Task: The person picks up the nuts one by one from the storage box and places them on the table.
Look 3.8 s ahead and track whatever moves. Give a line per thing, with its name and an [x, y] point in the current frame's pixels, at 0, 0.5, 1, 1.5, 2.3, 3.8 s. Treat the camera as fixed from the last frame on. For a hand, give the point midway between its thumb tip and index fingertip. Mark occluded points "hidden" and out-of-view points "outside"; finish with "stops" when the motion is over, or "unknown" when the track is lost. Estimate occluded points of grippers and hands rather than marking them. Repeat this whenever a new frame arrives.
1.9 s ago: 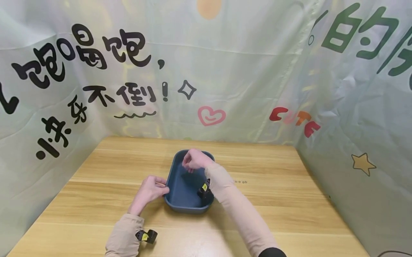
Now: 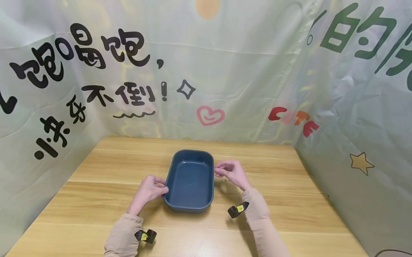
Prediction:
small metal nut: [215, 168] [223, 171] [233, 172] [242, 172] [248, 177] [247, 181]
right hand: [219, 170] [227, 172] [238, 173] [247, 173] [252, 179] [251, 182]

